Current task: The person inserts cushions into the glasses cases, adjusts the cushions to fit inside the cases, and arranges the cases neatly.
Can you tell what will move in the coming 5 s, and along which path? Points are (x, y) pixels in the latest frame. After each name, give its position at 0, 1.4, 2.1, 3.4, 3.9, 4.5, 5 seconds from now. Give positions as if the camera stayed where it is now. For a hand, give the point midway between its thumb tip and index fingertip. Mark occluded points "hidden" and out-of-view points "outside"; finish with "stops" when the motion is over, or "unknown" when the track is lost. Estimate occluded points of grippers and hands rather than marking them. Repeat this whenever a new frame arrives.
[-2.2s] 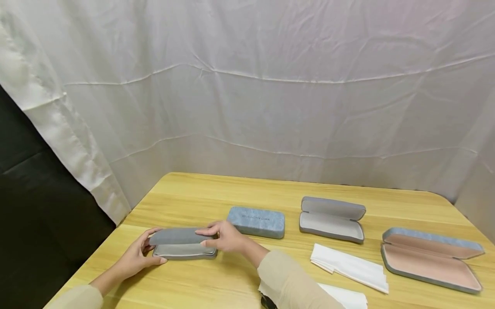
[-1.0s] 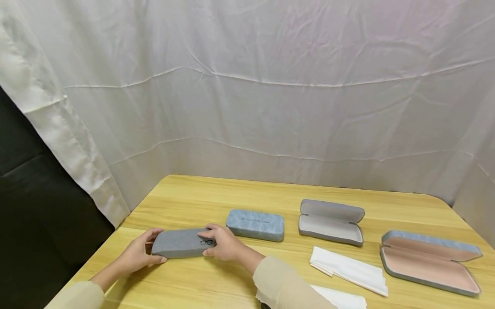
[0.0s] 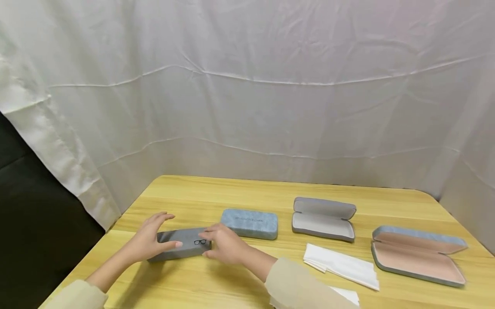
folded white cushion cloth: (342, 265) (342, 265) (342, 265) (336, 261) (335, 263) (330, 263) (328, 250)
left hand: (180, 230) (245, 249) (277, 249) (316, 249) (316, 254) (302, 251) (303, 242)
right hand: (202, 244) (275, 250) (327, 256) (348, 259) (350, 263) (353, 269) (357, 258)

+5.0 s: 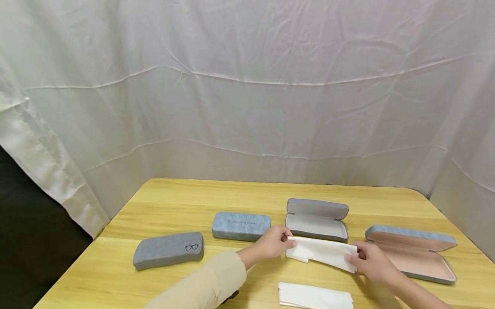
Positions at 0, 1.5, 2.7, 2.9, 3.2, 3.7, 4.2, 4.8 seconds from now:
folded white cushion cloth: (321, 252) (317, 222) (316, 225) (317, 226) (318, 226) (317, 226) (315, 227) (313, 230)
left hand: (296, 243) (293, 215) (294, 219) (294, 220) (290, 215) (295, 220) (298, 223) (296, 226)
right hand: (350, 258) (345, 226) (343, 228) (344, 230) (347, 223) (344, 223) (343, 227) (342, 230)

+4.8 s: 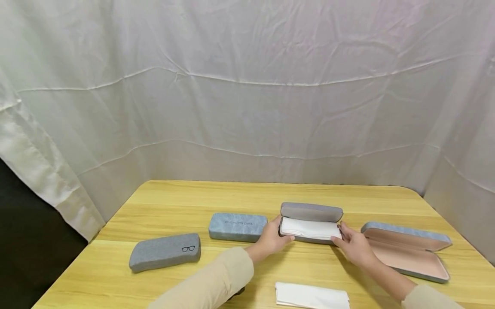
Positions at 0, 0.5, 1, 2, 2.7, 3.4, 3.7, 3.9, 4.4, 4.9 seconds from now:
gray glasses case with glasses logo: (311, 223) (310, 227) (311, 230) (313, 235) stops
folded white cushion cloth: (310, 229) (309, 233) (310, 237) (312, 243) stops
left hand: (293, 226) (291, 232) (290, 234) (286, 238) (288, 235) stops
right hand: (338, 229) (337, 232) (338, 236) (345, 233) (341, 217) (330, 218) (329, 217) (329, 218) (327, 219) (327, 221)

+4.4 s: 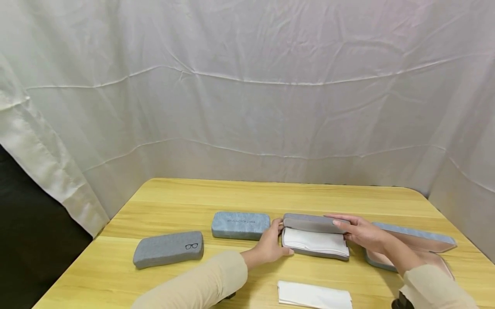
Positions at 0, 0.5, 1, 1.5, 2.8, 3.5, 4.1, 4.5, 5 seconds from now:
right hand: (330, 219) (329, 221) (330, 223) (330, 224) (329, 232) (328, 235) (329, 246) (326, 247) (324, 241)

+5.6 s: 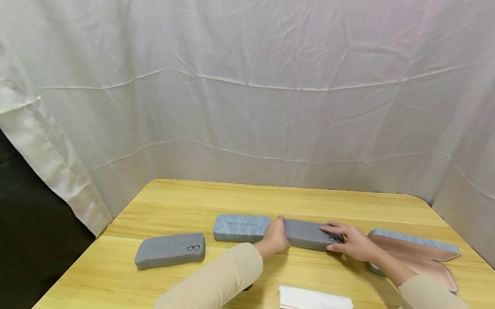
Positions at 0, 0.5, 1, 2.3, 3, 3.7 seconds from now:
folded white cushion cloth: (316, 299) (316, 299) (316, 299) (314, 301) (314, 303) (329, 279)
left hand: (288, 230) (290, 228) (292, 249) (290, 294) (288, 299) (301, 270)
right hand: (324, 236) (329, 233) (334, 249) (333, 295) (342, 304) (354, 279)

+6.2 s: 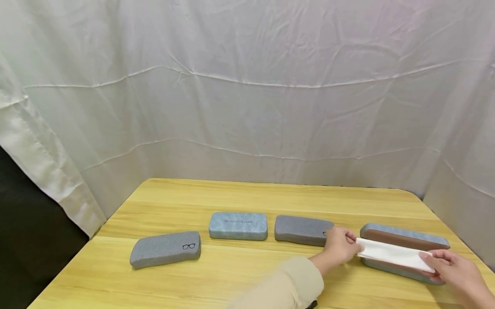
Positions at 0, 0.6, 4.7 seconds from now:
folded white cushion cloth: (394, 255) (404, 255) (389, 260)
blue glasses case with pink lining: (405, 252) (405, 252) (393, 252)
left hand: (363, 246) (374, 247) (362, 252)

